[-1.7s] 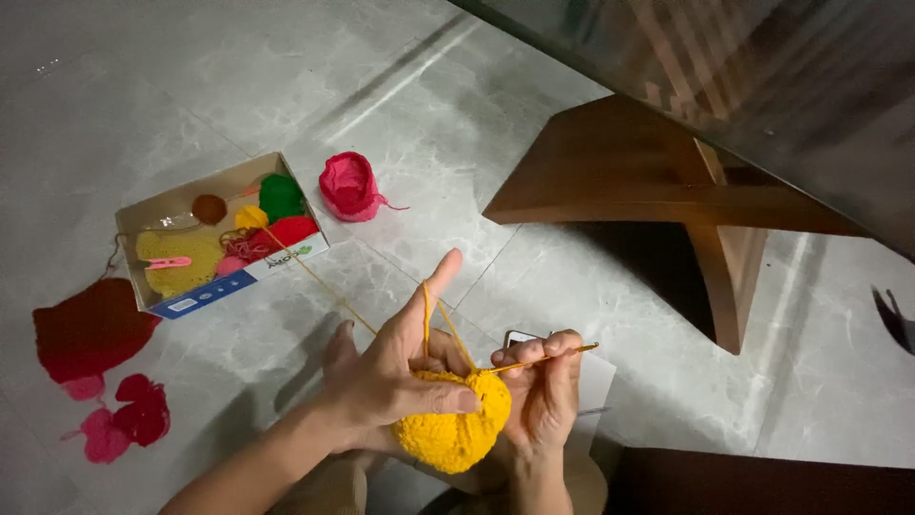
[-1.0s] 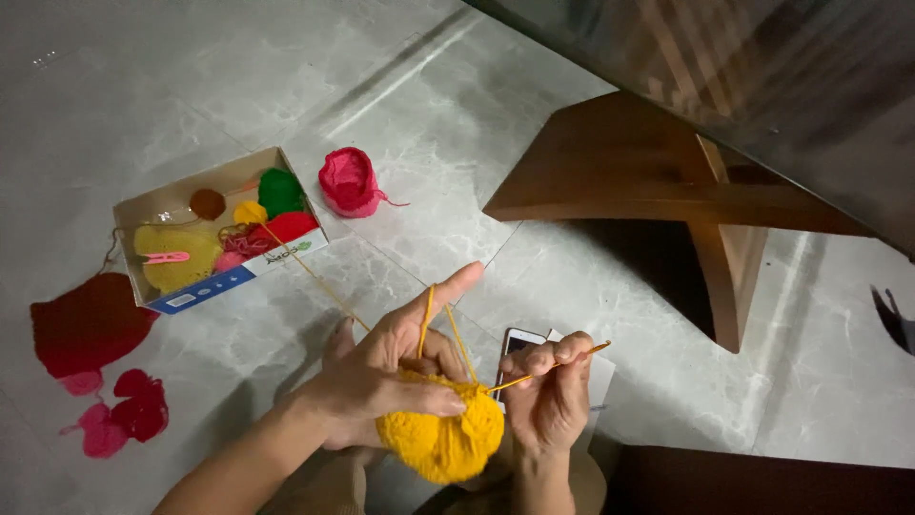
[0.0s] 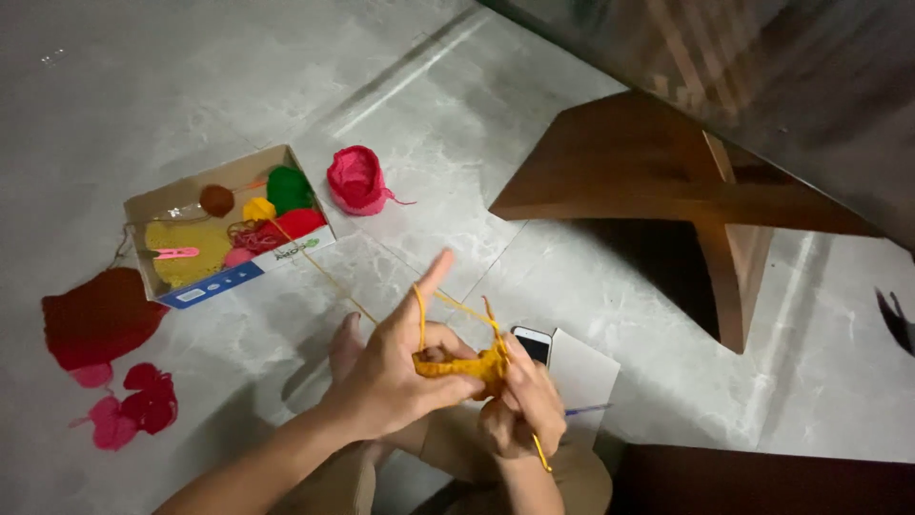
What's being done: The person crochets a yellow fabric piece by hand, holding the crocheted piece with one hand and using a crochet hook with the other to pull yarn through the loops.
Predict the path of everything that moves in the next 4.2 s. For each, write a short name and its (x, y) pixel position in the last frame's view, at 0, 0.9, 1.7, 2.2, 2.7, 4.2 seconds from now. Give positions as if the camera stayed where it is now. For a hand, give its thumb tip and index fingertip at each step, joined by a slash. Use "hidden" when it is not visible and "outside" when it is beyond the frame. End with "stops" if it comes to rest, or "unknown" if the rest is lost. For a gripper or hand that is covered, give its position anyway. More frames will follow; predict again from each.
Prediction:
yellow crocheted piece: (463, 372) outside (389, 497) outside outside outside
gold crochet hook: (516, 386) (472, 404) (509, 486) outside outside (522, 477)
left hand: (468, 387)/(443, 260) (316, 503)/(359, 343) (394, 453)/(435, 358) (425, 513)/(458, 370) (424, 495)/(429, 380) outside/(431, 420)
right hand: (511, 384)/(513, 370) (501, 398)/(472, 402) outside/(453, 488) outside outside/(480, 502) (554, 474)/(530, 472)

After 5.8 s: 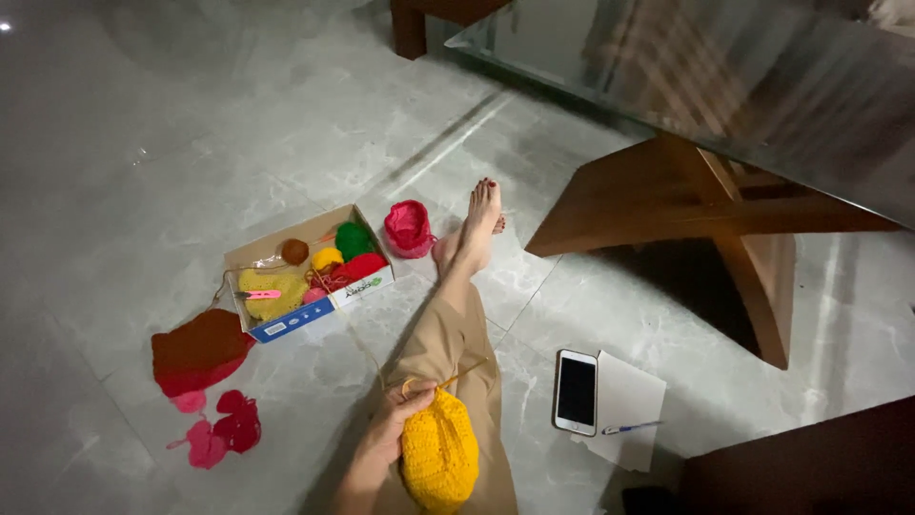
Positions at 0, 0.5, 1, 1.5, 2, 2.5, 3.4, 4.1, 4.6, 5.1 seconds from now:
yellow crocheted piece: (439, 451) (444, 444) (440, 436) (459, 462) (468, 455) (450, 464) (462, 462) (447, 470) (463, 451) (461, 462)
gold crochet hook: (455, 378) (464, 374) (463, 362) (500, 419) (532, 417) (501, 442) (525, 449) (543, 431) (520, 432) (533, 428)
left hand: (429, 400)/(433, 389) (432, 398)/(434, 386) (422, 389)/(427, 373) (471, 426)/(473, 395) (471, 433)/(428, 341) (475, 441)/(440, 349) (478, 444)/(461, 366) (451, 453)/(466, 381) (478, 443)/(464, 362) (457, 444)/(464, 378)

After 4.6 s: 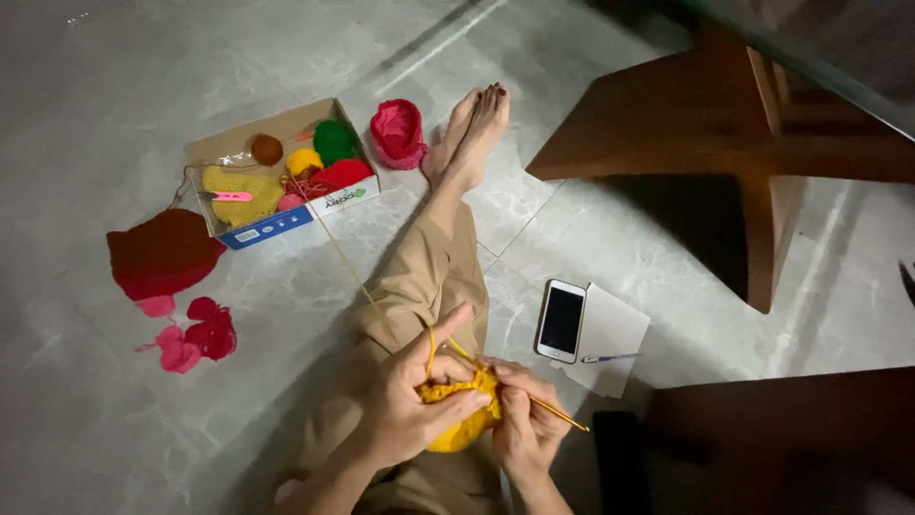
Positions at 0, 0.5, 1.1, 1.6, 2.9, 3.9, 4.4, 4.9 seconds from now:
yellow crocheted piece: (460, 412) (457, 421) (452, 395) (453, 418) (463, 408) (462, 408) (462, 406) (457, 436)
gold crochet hook: (523, 392) (535, 383) (514, 406) (561, 418) (562, 393) (560, 382) (520, 393) (540, 386)
left hand: (477, 403)/(467, 313) (454, 402)/(466, 329) (455, 388)/(449, 318) (451, 396)/(452, 377) (465, 385)/(468, 329) (463, 399)/(463, 331) (484, 403)/(453, 296) (466, 421)/(452, 293)
right hand: (505, 389)/(500, 379) (544, 385)/(527, 380) (490, 412)/(491, 404) (561, 422)/(542, 407) (574, 397)/(556, 387) (577, 388)/(558, 379) (508, 391)/(501, 380) (560, 381)/(539, 381)

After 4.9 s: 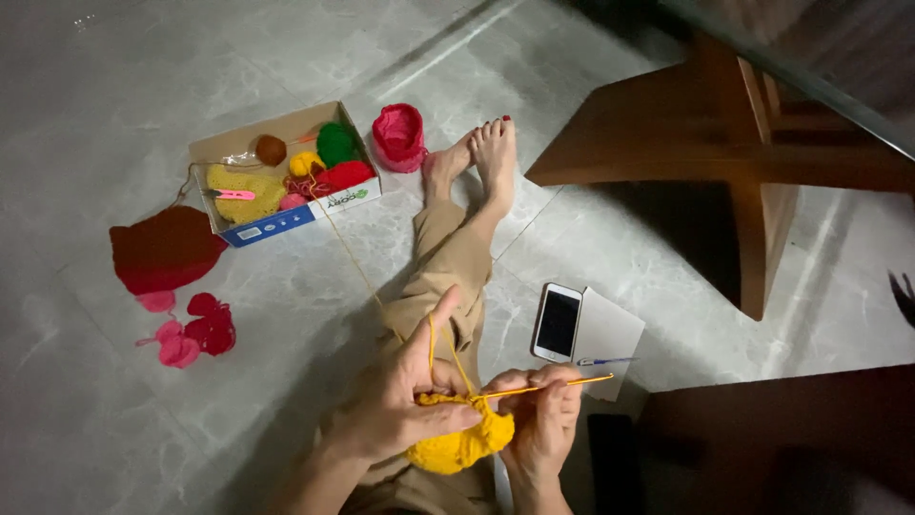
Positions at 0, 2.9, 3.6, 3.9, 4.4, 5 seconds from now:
yellow crocheted piece: (459, 435) (449, 385) (455, 388) (451, 423) (458, 413) (463, 417)
gold crochet hook: (540, 388) (498, 336) (520, 405) (529, 379) (558, 378) (517, 370)
left hand: (468, 419)/(455, 294) (439, 354)/(447, 346) (462, 391)/(429, 283) (460, 399)/(461, 302) (456, 394)/(458, 316) (462, 403)/(460, 308)
right hand: (560, 383)/(540, 383) (534, 409)/(530, 397) (490, 376)/(493, 362) (530, 382)/(521, 372) (546, 380)/(528, 374) (523, 369)/(515, 367)

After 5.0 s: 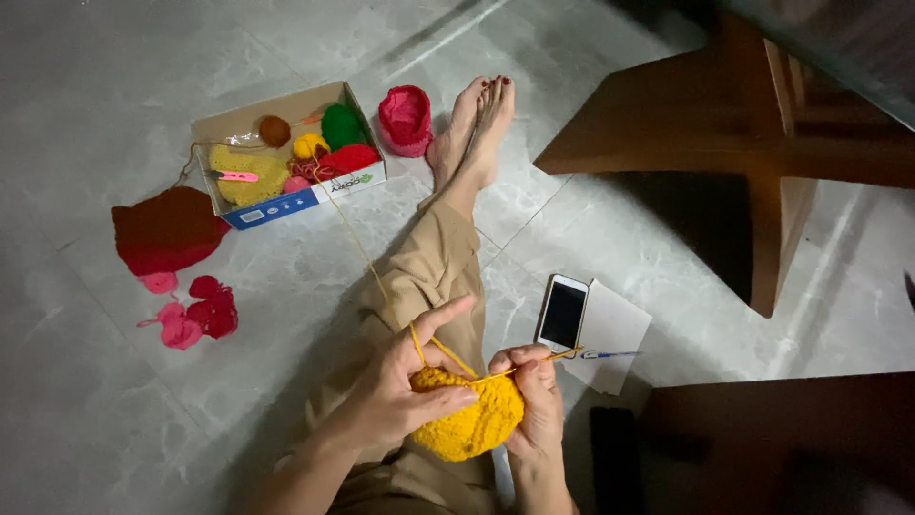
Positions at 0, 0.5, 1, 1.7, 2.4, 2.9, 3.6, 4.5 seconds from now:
yellow crocheted piece: (467, 415) (467, 406) (446, 391) (464, 389) (458, 404) (446, 408) (464, 390) (452, 418)
gold crochet hook: (523, 366) (551, 367) (497, 403) (545, 400) (511, 396) (504, 404) (519, 385) (526, 388)
left hand: (467, 400)/(467, 302) (456, 392)/(463, 311) (457, 382)/(449, 289) (458, 379)/(469, 315) (476, 392)/(455, 293) (468, 395)/(440, 285) (482, 386)/(459, 292) (470, 402)/(462, 289)
right hand: (529, 365)/(521, 363) (537, 368)/(526, 366) (476, 387)/(479, 381) (525, 390)/(522, 384) (496, 387)/(495, 373) (491, 395)/(491, 382) (516, 382)/(512, 375) (522, 390)/(519, 381)

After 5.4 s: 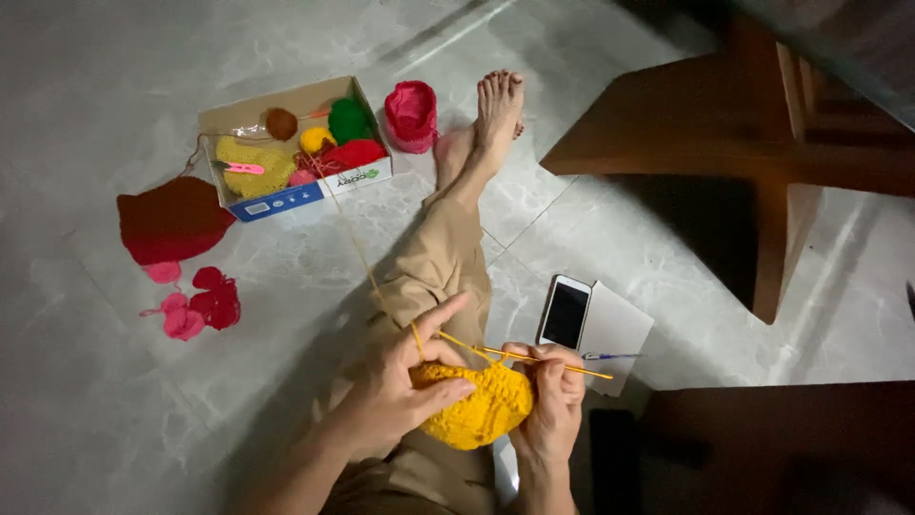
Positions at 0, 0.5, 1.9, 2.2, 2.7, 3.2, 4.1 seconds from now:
yellow crocheted piece: (473, 405) (465, 394) (448, 425) (455, 413) (467, 411) (467, 400) (446, 409)
gold crochet hook: (538, 362) (535, 402) (513, 417) (569, 424) (556, 402) (531, 411) (528, 402)
left hand: (466, 393)/(469, 300) (467, 396)/(456, 295) (470, 408)/(464, 294) (457, 397)/(472, 345) (468, 393)/(478, 316) (479, 403)/(477, 305) (456, 410)/(462, 305)
right hand: (552, 365)/(540, 358) (504, 379)/(504, 368) (504, 420)/(498, 404) (569, 436)/(555, 411) (554, 402)/(540, 394) (521, 412)/(510, 398) (532, 407)/(513, 393)

